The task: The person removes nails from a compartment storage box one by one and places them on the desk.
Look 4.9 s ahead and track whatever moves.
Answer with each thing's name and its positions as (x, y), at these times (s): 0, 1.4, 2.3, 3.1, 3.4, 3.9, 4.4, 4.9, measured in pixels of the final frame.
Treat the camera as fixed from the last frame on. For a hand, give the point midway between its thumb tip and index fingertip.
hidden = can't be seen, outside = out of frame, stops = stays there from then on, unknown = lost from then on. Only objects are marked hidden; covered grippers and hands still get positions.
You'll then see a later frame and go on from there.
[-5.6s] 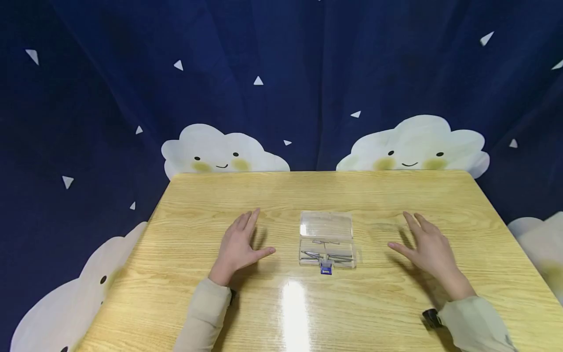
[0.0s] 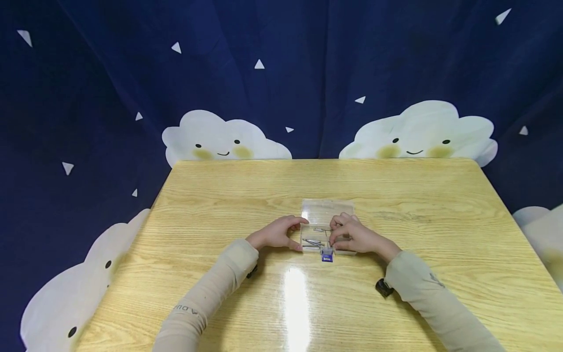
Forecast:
metal nail: hidden hidden (354, 239) (366, 235) (368, 233) (372, 227) (375, 222) (375, 220)
right hand: (334, 246) (337, 238) (350, 226) (365, 219) (370, 215) (376, 210) stops

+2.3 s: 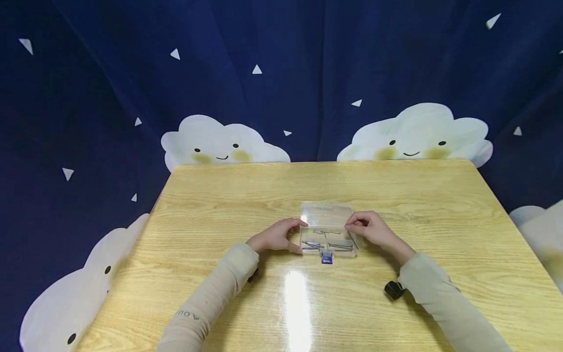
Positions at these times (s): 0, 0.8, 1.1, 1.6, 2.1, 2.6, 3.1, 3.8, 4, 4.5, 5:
metal nail: (353, 240) (364, 236) (366, 234) (370, 228) (373, 223) (373, 221) (365, 220) stops
right hand: (348, 227) (363, 220) (369, 216) (374, 211) (376, 209) (374, 210) (375, 210) (376, 211) (377, 212) (379, 215) (376, 219)

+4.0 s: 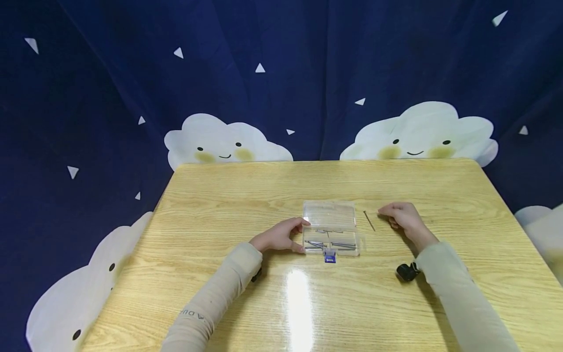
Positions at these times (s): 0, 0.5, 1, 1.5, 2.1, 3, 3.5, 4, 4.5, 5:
right hand: (380, 211) (382, 215) (379, 218) (371, 223) (361, 230) (346, 238) (339, 244) stops

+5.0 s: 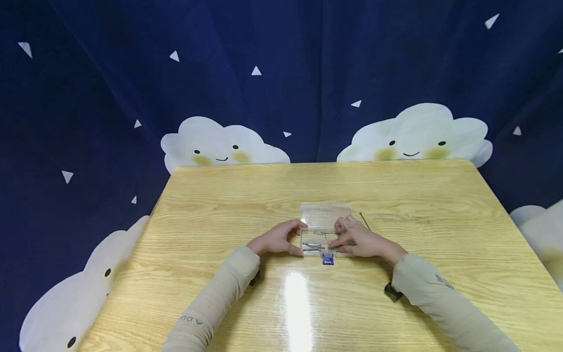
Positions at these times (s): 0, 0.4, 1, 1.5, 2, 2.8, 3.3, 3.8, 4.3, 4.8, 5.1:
metal nail: hidden hidden hidden hidden hidden hidden (338, 243) (341, 240) (346, 239) (355, 238) (362, 237)
right hand: (335, 247) (336, 246) (336, 245) (340, 251) (345, 252) (344, 252) (345, 246) (346, 243) (351, 241) (358, 240) (363, 239)

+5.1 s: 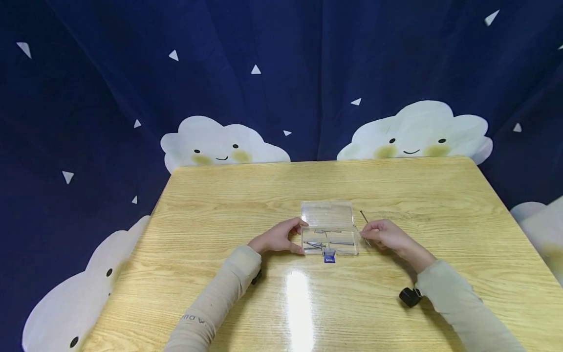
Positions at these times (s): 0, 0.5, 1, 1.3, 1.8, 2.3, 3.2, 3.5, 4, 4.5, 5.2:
metal nail: (362, 236) (371, 232) (373, 226) (374, 221) (372, 220) stops
right hand: (364, 237) (370, 230) (373, 222) (374, 219) (372, 218) (373, 220) (374, 219) (373, 219) (373, 219) (370, 224) (360, 233)

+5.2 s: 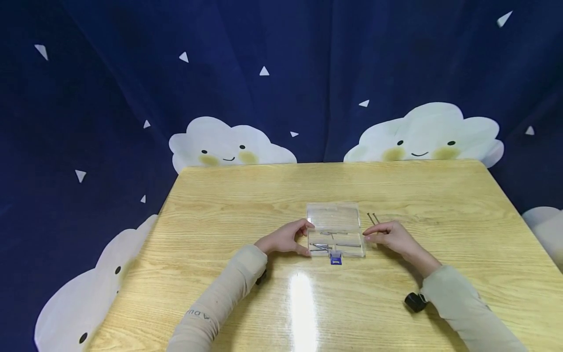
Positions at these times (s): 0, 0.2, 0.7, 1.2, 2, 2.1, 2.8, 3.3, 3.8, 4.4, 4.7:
metal nail: hidden hidden hidden hidden hidden hidden (346, 251) (348, 251) (349, 245) (355, 239) (360, 237)
right hand: (367, 235) (364, 238) (358, 243) (355, 247) (354, 251) (355, 251) (354, 250) (356, 253) (355, 250) (359, 244) (364, 241)

